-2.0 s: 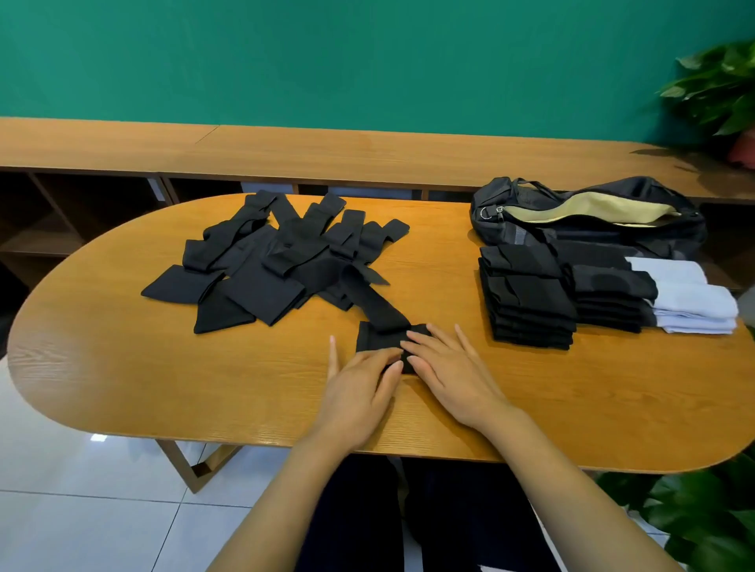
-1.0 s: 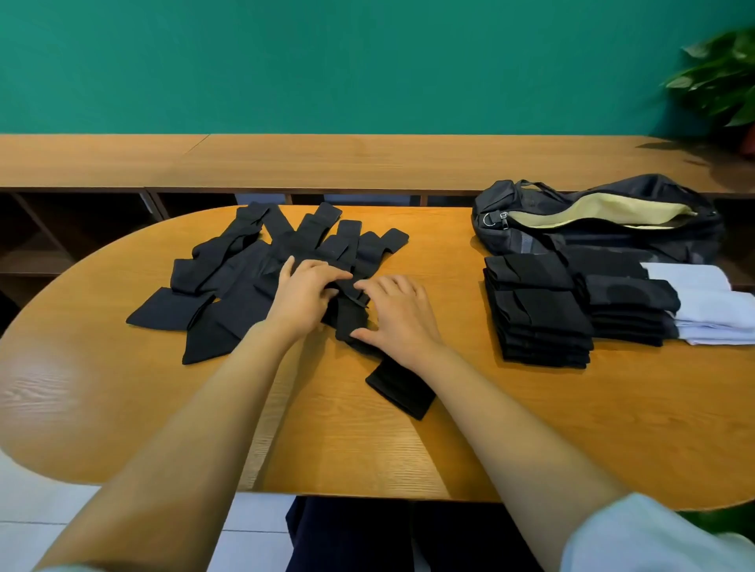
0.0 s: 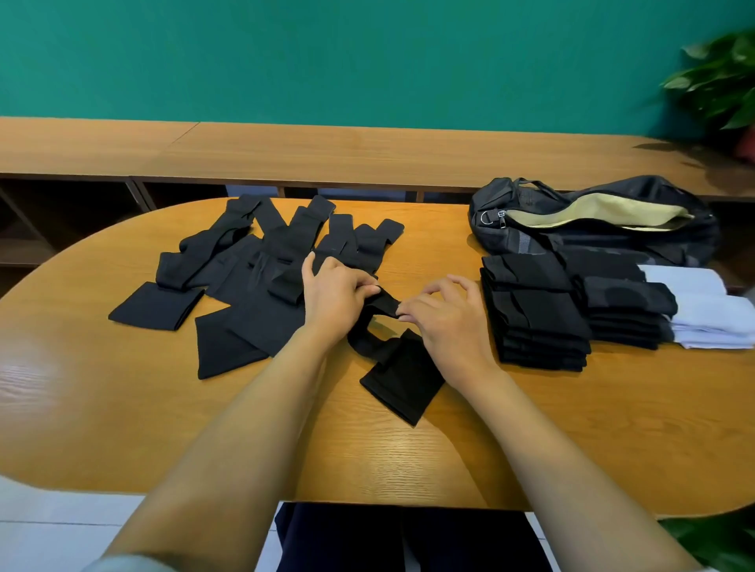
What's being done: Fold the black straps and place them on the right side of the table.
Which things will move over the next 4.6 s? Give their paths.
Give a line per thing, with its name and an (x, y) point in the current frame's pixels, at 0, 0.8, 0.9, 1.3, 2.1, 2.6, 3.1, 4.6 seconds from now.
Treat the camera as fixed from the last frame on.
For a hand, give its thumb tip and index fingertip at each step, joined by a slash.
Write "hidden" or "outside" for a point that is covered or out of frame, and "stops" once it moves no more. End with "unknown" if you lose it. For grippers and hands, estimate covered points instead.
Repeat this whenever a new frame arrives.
black wrist strap: (399, 369) (397, 366) (397, 366) (430, 389) (445, 390) (456, 395) (434, 389) (433, 395)
left hand: (377, 278)/(377, 277) (350, 315)/(334, 290) (374, 352)/(347, 327) (409, 376)/(399, 355) (360, 321)/(349, 293) (411, 357)/(412, 325) (431, 427)/(423, 388) (413, 407)/(400, 398)
right hand: (404, 307)/(401, 307) (412, 299)/(394, 252) (416, 319)/(406, 288) (459, 388)/(458, 382) (400, 353)/(409, 323) (454, 350)/(444, 331) (454, 400)/(439, 386) (457, 407)/(457, 386)

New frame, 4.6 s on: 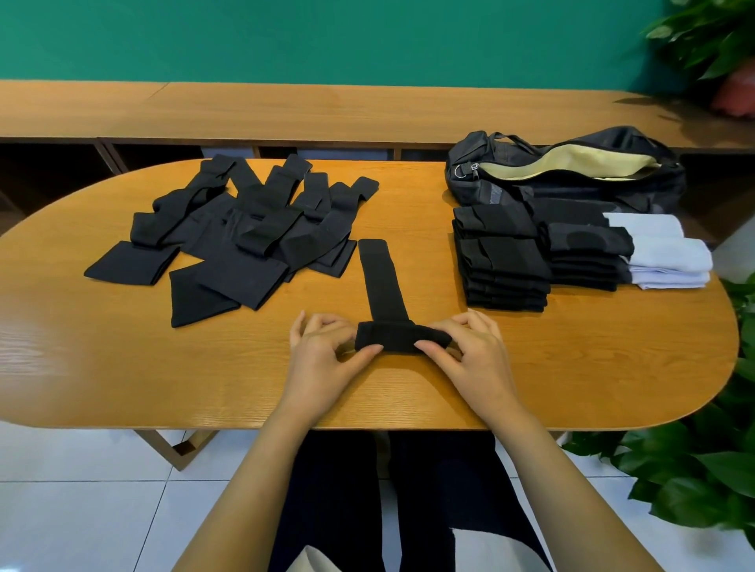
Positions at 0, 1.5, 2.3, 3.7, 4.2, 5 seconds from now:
left hand: (379, 343)/(370, 338) (387, 355)/(382, 333) (386, 349)/(378, 341) (369, 336)/(355, 298) (368, 340)/(368, 313) (381, 344)/(384, 331)
right hand: (420, 340)/(423, 325) (419, 337)/(413, 329) (410, 348)/(409, 337) (418, 339)/(433, 290) (424, 336)/(423, 312) (405, 354)/(407, 329)

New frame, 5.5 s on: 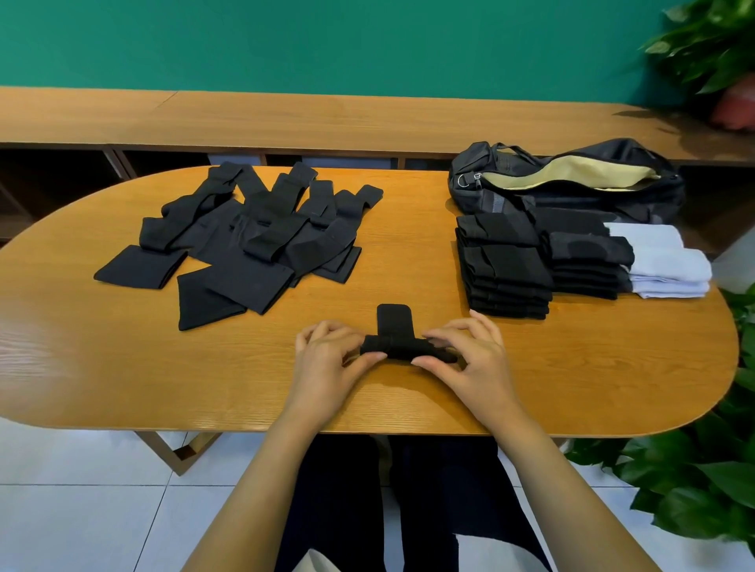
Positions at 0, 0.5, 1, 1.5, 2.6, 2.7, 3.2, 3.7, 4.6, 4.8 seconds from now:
black wrist strap: (402, 343) (404, 333) (400, 345) (401, 337) (395, 335) (395, 335) (397, 334) (517, 326) (546, 315) (548, 316)
stack of folded black straps: (506, 280) (506, 280) (506, 280) (506, 280) (593, 310) (612, 307) (635, 307) stops
left hand: (384, 351)/(378, 347) (372, 340)/(357, 297) (372, 339)/(365, 312) (368, 341)/(366, 327) (563, 307)/(560, 294) (590, 302)/(583, 291) (435, 322)/(436, 321) (529, 340)/(531, 318) (434, 304)/(433, 288) (342, 306)/(342, 291)
right hand: (419, 352)/(425, 327) (430, 339)/(443, 304) (430, 336)/(431, 316) (437, 336)/(430, 316) (615, 327)/(616, 305) (633, 325)/(643, 302) (568, 328)/(571, 299) (581, 325)/(577, 305) (517, 315)/(519, 292) (445, 314)/(447, 293)

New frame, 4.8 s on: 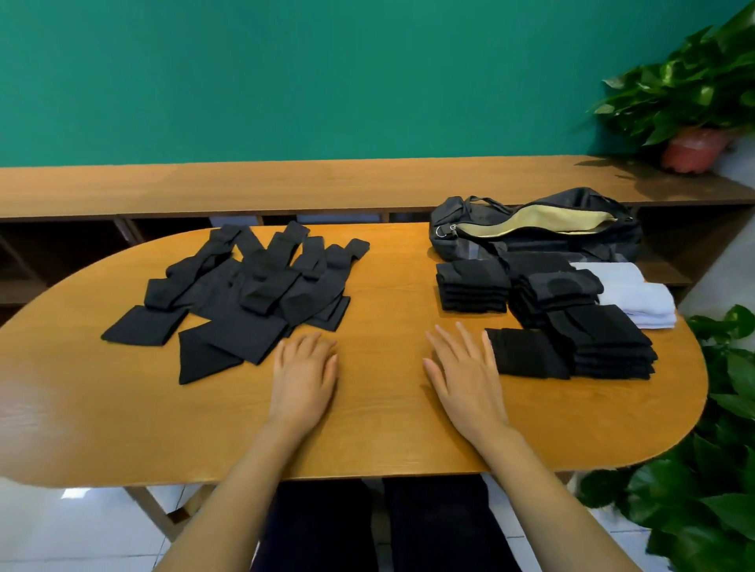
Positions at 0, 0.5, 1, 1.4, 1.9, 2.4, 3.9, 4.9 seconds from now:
black wrist strap: (247, 328) (244, 328) (316, 338) (345, 354) (395, 394) (394, 397) (391, 369) (390, 378)
left hand: (332, 353)/(332, 339) (292, 355)/(271, 337) (299, 351)/(295, 326) (303, 350)/(311, 331) (312, 353)/(314, 334) (308, 292)/(291, 264) (394, 400)/(390, 374) (382, 385)/(375, 382)
right hand: (427, 356)/(430, 336) (364, 359)/(367, 335) (348, 380)/(340, 342) (364, 370)/(370, 374) (401, 355)/(408, 363) (355, 327)/(351, 309) (410, 367)/(405, 338) (404, 382)/(402, 370)

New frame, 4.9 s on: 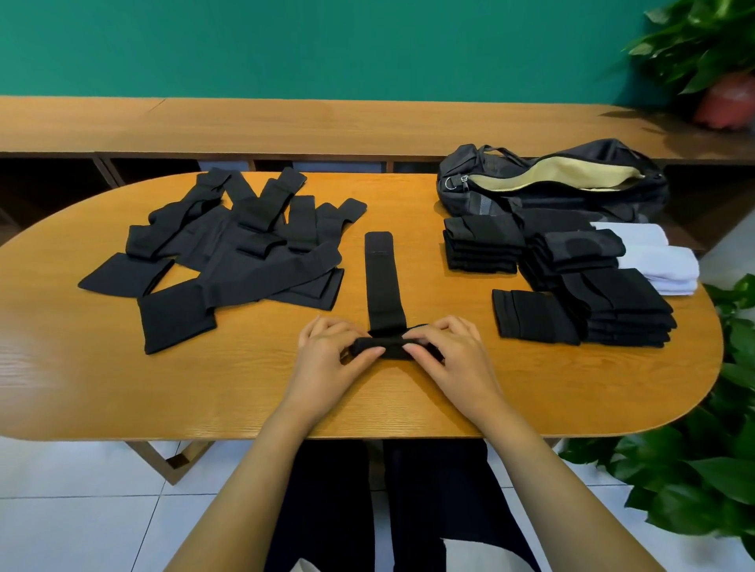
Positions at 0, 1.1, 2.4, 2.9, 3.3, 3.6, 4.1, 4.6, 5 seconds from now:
black wrist strap: (390, 339) (392, 320) (389, 324) (390, 330) (390, 335) (393, 338) (385, 328) (390, 324) (389, 335)
left hand: (382, 346)/(375, 342) (363, 336)/(354, 306) (377, 345)/(374, 327) (390, 357)/(380, 336) (377, 349)/(374, 339) (384, 353)/(377, 339) (367, 333)/(363, 327) (358, 331)/(344, 299) (360, 338)/(355, 312)
right hand: (407, 343)/(404, 330) (421, 332)/(430, 333) (402, 347)/(400, 328) (406, 343)/(400, 336) (400, 351)/(397, 338) (406, 342)/(407, 334) (408, 337)/(413, 328) (421, 332)/(427, 323) (422, 334)/(427, 319)

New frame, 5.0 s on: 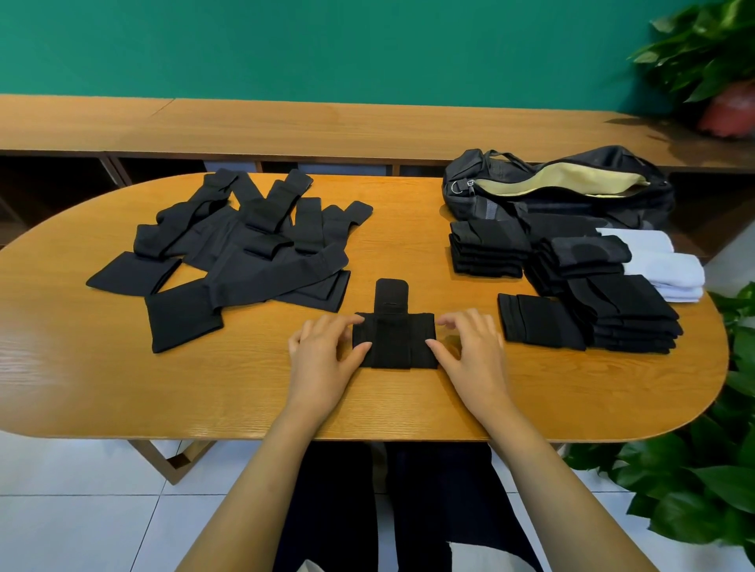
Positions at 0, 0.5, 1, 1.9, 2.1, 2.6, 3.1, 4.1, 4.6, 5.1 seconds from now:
black wrist strap: (540, 322) (540, 322) (540, 322) (540, 322) (540, 322) (542, 320) (514, 320) (514, 320) (536, 315) (533, 313)
black wrist strap: (395, 337) (396, 337) (396, 333) (398, 328) (400, 333) (404, 329) (402, 325) (517, 310) (537, 305) (534, 302)
left hand: (367, 340)/(362, 314) (396, 366)/(388, 328) (393, 351)/(388, 330) (372, 337)/(347, 295) (381, 346)/(365, 306) (379, 344)/(377, 322) (379, 341)/(375, 323) (353, 325)/(353, 308) stops
right hand: (428, 337)/(433, 322) (424, 334)/(408, 324) (411, 352)/(408, 335) (429, 335)/(438, 306) (431, 335)/(442, 307) (472, 321)/(503, 305) (384, 370)/(389, 356) (465, 343)/(469, 335) (492, 342)/(489, 322) (481, 338)/(480, 325)

